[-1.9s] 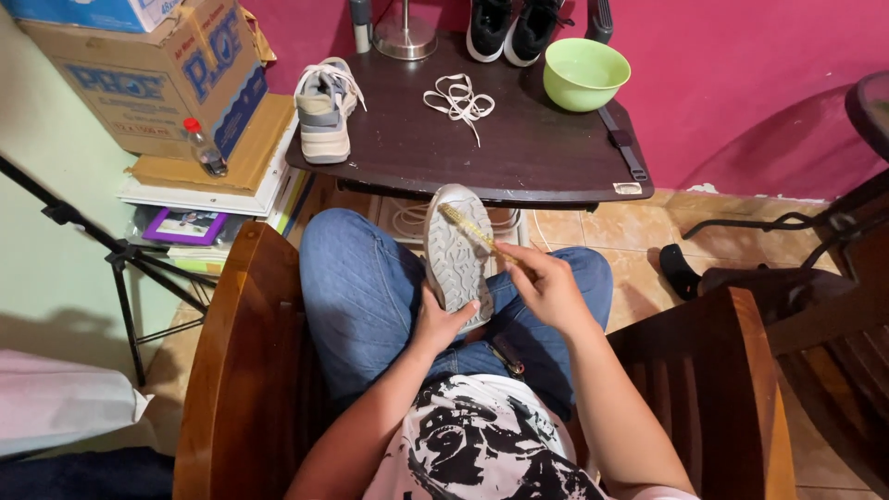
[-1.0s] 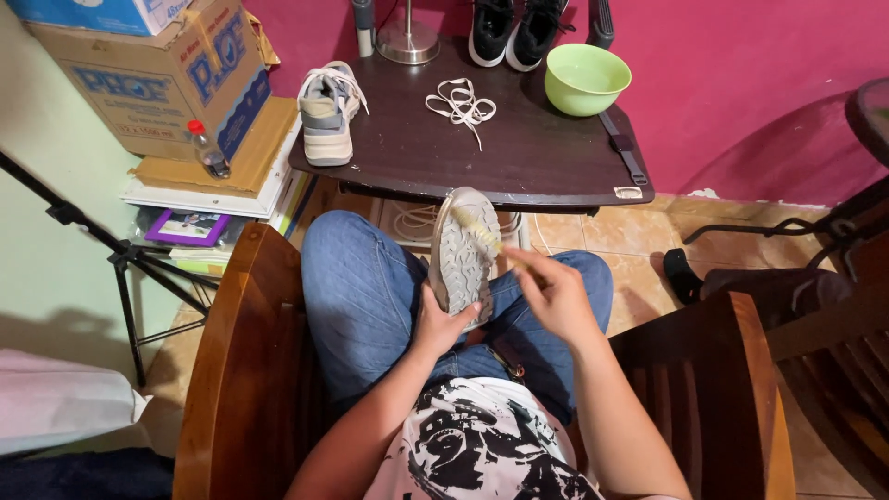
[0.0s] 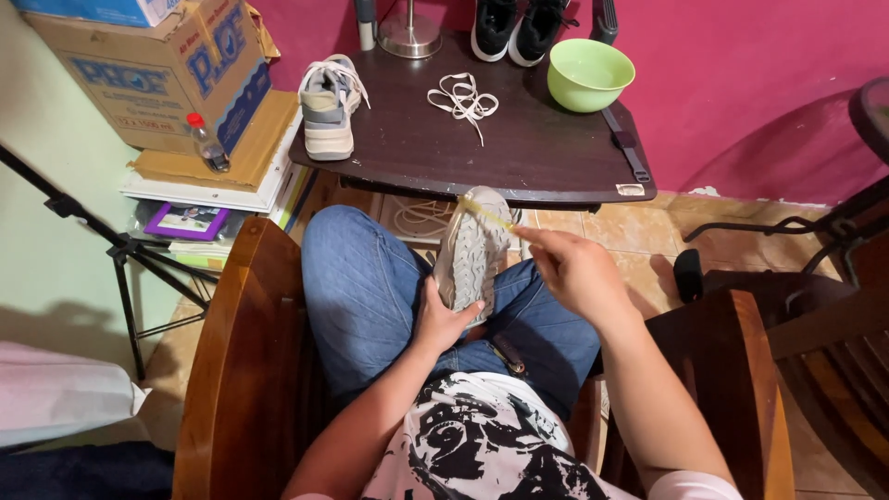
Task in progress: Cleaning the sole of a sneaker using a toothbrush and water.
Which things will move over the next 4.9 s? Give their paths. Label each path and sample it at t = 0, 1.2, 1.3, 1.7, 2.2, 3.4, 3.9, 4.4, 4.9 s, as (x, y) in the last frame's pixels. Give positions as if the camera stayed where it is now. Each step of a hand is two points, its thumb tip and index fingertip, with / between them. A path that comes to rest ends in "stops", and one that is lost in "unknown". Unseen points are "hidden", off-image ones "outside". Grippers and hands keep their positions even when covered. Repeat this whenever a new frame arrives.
gray-soled sneaker: (474, 257) (470, 257) (466, 254) (463, 256) (460, 254) (450, 252) (441, 252) stops
yellow toothbrush: (506, 225) (502, 241) (491, 247) (489, 242) (482, 240) (505, 234) (484, 237) (485, 249) (472, 260)
right hand: (530, 254)/(513, 236) (515, 272)/(507, 252) (516, 270)/(509, 251) (519, 263)/(505, 246) (511, 262)/(498, 244) (532, 255)/(514, 239) (500, 266)/(491, 245) (496, 281)/(493, 259) (485, 287)/(483, 268)

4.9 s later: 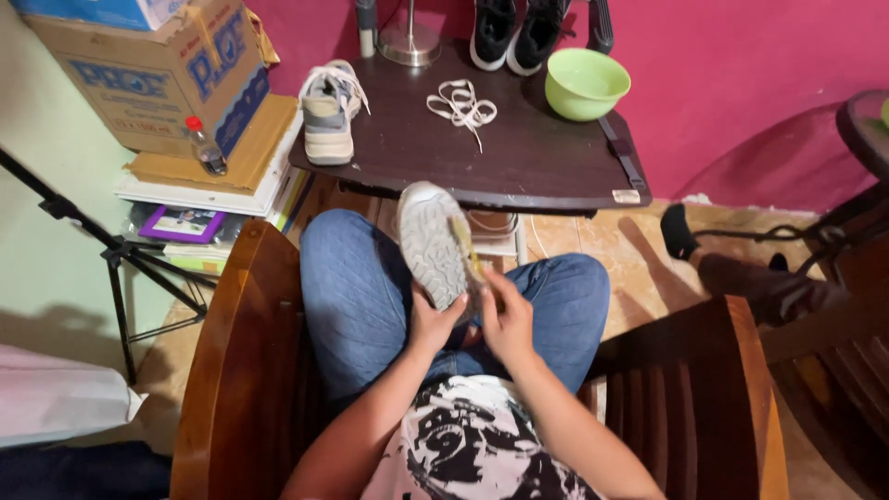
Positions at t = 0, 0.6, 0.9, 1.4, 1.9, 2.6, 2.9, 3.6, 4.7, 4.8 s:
yellow toothbrush: (472, 260) (483, 245) (477, 248) (474, 248) (463, 250) (470, 255) (463, 255) (464, 254) (465, 258) (476, 254)

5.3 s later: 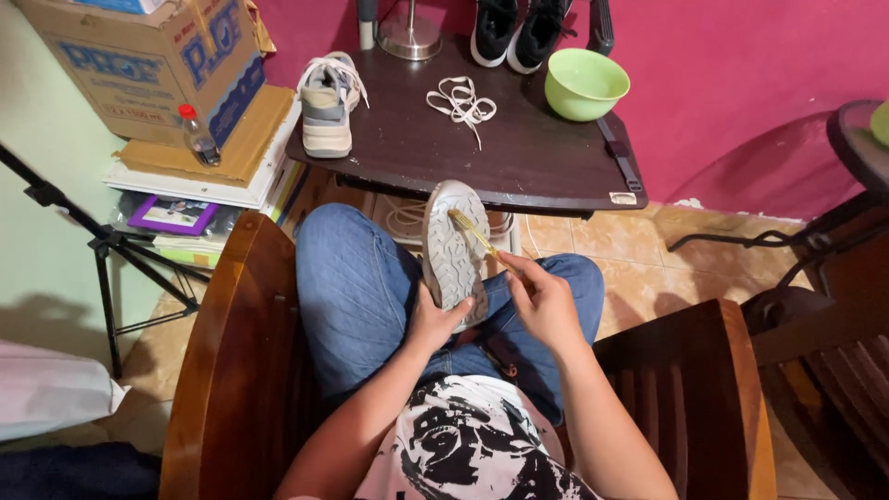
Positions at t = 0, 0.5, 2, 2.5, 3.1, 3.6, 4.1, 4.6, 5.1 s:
yellow toothbrush: (488, 246) (487, 254) (487, 246) (494, 240) (482, 256) (499, 240) (489, 250) (489, 251) (471, 262)

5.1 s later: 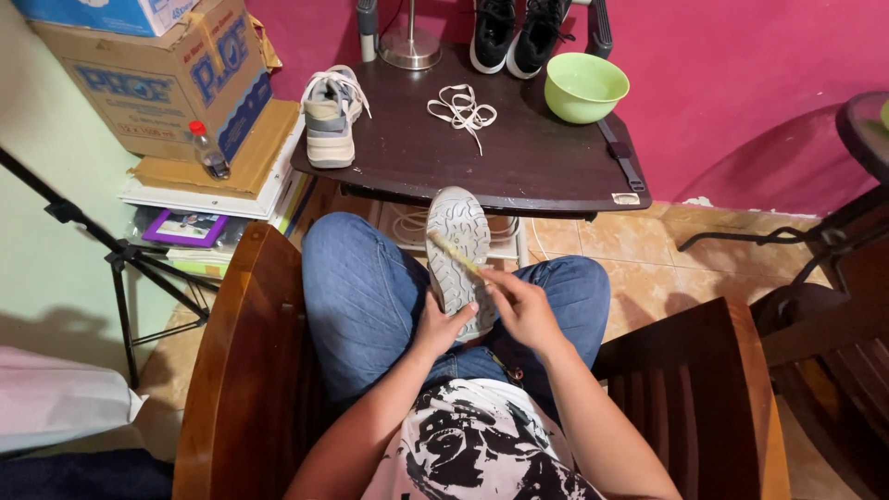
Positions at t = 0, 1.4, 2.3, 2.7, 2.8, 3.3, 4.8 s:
gray-soled sneaker: (460, 261) (460, 262) (458, 261) (451, 259) (451, 260) (449, 259) (442, 258)
yellow toothbrush: (471, 267) (492, 256) (496, 252) (492, 256) (488, 260) (500, 250) (480, 270)
right hand: (493, 286)/(483, 268) (512, 282)/(504, 266) (512, 281)/(504, 263) (510, 286)/(500, 267) (513, 287)/(501, 270) (513, 279)/(506, 261) (499, 290)/(492, 274)

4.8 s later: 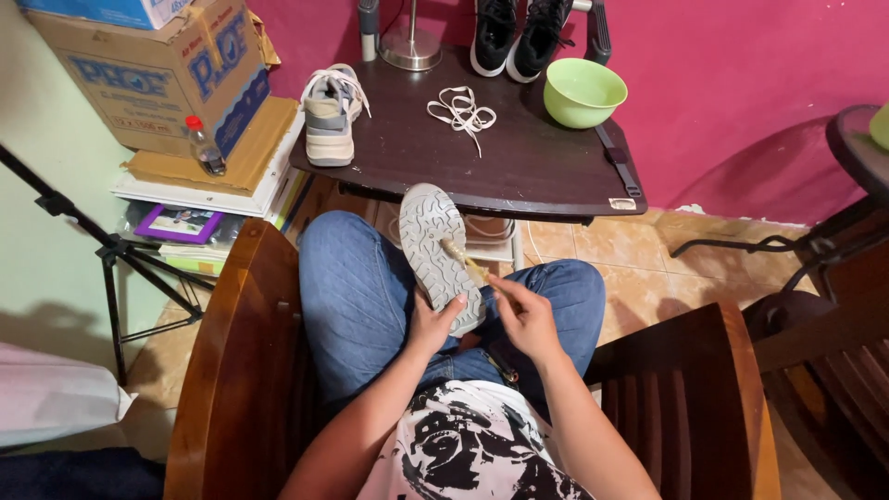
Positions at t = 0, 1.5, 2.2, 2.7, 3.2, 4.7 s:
yellow toothbrush: (479, 271) (492, 255) (498, 248) (496, 247) (478, 266) (475, 264)
right hand: (498, 292)/(491, 276) (514, 285)/(504, 266) (509, 276)/(505, 258) (503, 277)/(501, 259) (487, 292)/(481, 277) (489, 288)/(483, 270)

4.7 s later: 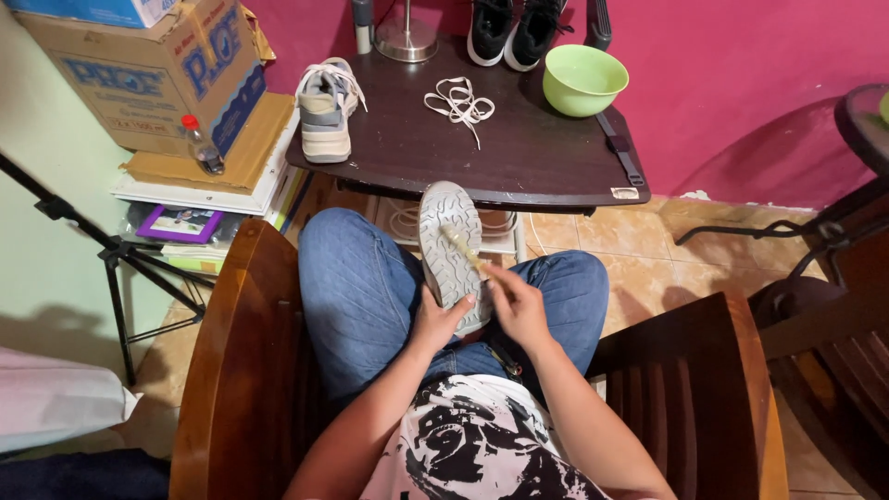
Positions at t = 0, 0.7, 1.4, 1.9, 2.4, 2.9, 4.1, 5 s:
gray-soled sneaker: (453, 256) (458, 256) (465, 249) (473, 243) (422, 292) (427, 300) stops
yellow toothbrush: (476, 260) (485, 259) (486, 240) (544, 220) (511, 261) (497, 271) (512, 275) (493, 276)
left hand: (475, 298)/(441, 282) (479, 300)/(439, 284) (487, 290)/(444, 272) (471, 301)/(433, 261) (400, 337)/(377, 299) (406, 338)/(382, 308) stops
right hand: (491, 283)/(485, 265) (496, 282)/(491, 266) (503, 258)/(495, 241) (570, 247)/(554, 222) (540, 290)/(526, 265) (534, 293)/(515, 272) (547, 289)/(530, 275) (524, 301)/(508, 281)

